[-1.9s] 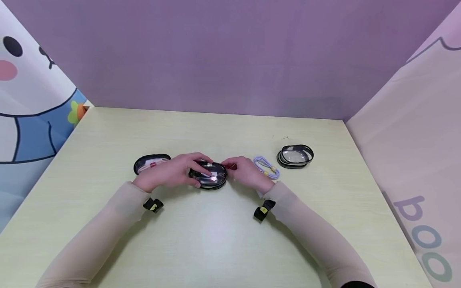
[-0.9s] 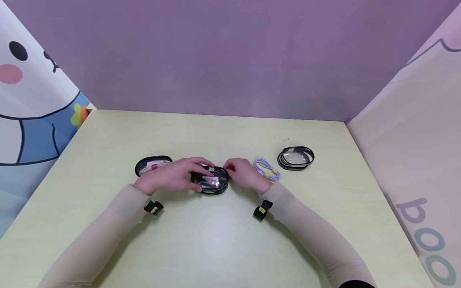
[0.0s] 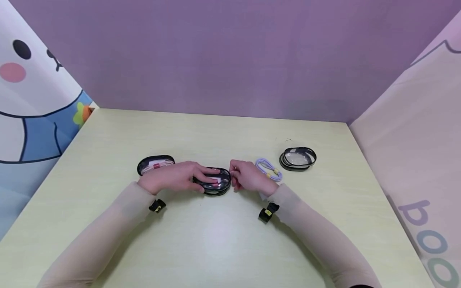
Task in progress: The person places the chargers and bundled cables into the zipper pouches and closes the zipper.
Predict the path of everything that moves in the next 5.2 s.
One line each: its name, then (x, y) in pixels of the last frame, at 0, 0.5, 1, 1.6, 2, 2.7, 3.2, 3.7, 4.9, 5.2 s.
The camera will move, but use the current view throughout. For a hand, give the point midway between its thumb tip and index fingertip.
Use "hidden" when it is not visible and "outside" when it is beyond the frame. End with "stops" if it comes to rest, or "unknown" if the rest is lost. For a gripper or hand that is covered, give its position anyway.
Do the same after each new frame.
right hand: (229, 175) (231, 180) (232, 188) (232, 183) (230, 177) (233, 186) (232, 182) (233, 188) (225, 198) (228, 187)

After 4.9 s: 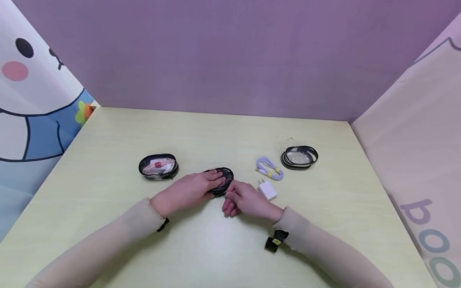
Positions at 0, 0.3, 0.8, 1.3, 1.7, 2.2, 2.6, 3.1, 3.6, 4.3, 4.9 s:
left hand: (217, 188) (217, 187) (213, 186) (215, 185) (217, 183) (215, 182) (214, 181) (213, 177) (213, 175) (216, 179) (217, 176)
right hand: (225, 197) (229, 186) (228, 182) (226, 191) (225, 193) (231, 184) (231, 185) (232, 186) (233, 186) (234, 181) (232, 189)

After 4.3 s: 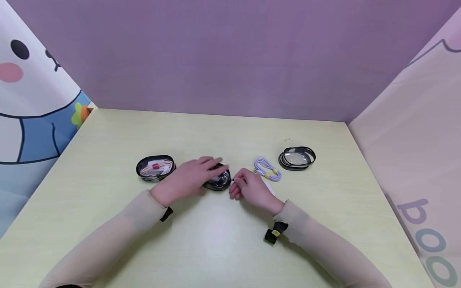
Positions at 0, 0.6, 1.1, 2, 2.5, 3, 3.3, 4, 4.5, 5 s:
clear oval zipper pouch with black trim: (215, 177) (214, 177) (214, 176) (210, 169) (205, 164) (202, 162) stops
clear oval zipper pouch with black trim: (297, 158) (297, 158) (297, 158) (297, 158) (297, 158) (297, 158) (297, 160) (291, 162) (287, 161) (286, 161)
left hand: (214, 179) (215, 177) (217, 177) (210, 168) (213, 167) (245, 165) (258, 166) (259, 171) (255, 170) (257, 167)
right hand: (232, 182) (230, 190) (225, 191) (247, 178) (295, 153) (303, 155) (303, 162) (298, 165) (298, 161) (296, 161)

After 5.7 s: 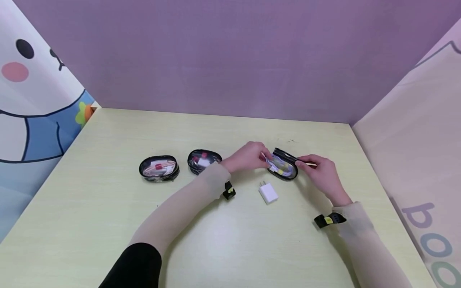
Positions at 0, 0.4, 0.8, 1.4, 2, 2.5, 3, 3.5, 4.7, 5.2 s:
clear oval zipper pouch with black trim: (283, 165) (283, 165) (282, 164) (282, 165) (282, 166) (282, 166) (281, 164) (279, 165) (276, 170) (274, 170)
white wall charger: (268, 193) (268, 193) (268, 193) (268, 193) (269, 193) (272, 183) (278, 164) (278, 165) (276, 170) (274, 171)
left hand: (269, 164) (272, 163) (271, 162) (267, 165) (266, 190) (268, 180) (274, 163) (269, 162) (269, 170) (272, 171)
right hand: (296, 162) (295, 162) (295, 161) (295, 161) (295, 161) (295, 162) (295, 160) (292, 161) (283, 174) (289, 163)

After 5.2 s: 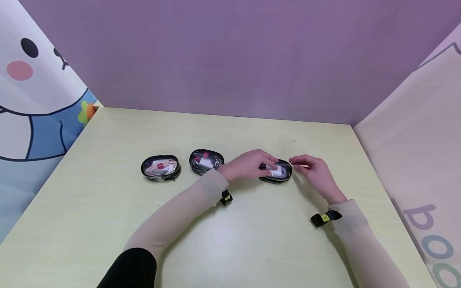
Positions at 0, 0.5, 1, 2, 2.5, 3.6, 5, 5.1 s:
right hand: (290, 163) (287, 166) (288, 167) (289, 169) (292, 174) (289, 192) (291, 179) (289, 181)

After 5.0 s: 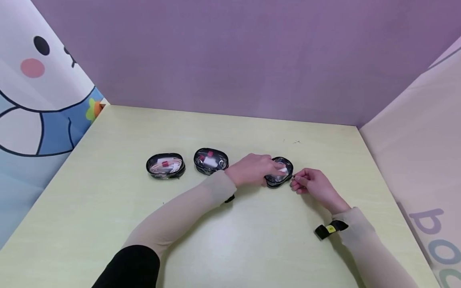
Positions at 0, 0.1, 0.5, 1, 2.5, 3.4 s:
left hand: (275, 180) (276, 181) (277, 179) (274, 172) (276, 164) (270, 170)
right hand: (295, 179) (293, 182) (287, 188) (291, 180) (281, 185) (286, 181)

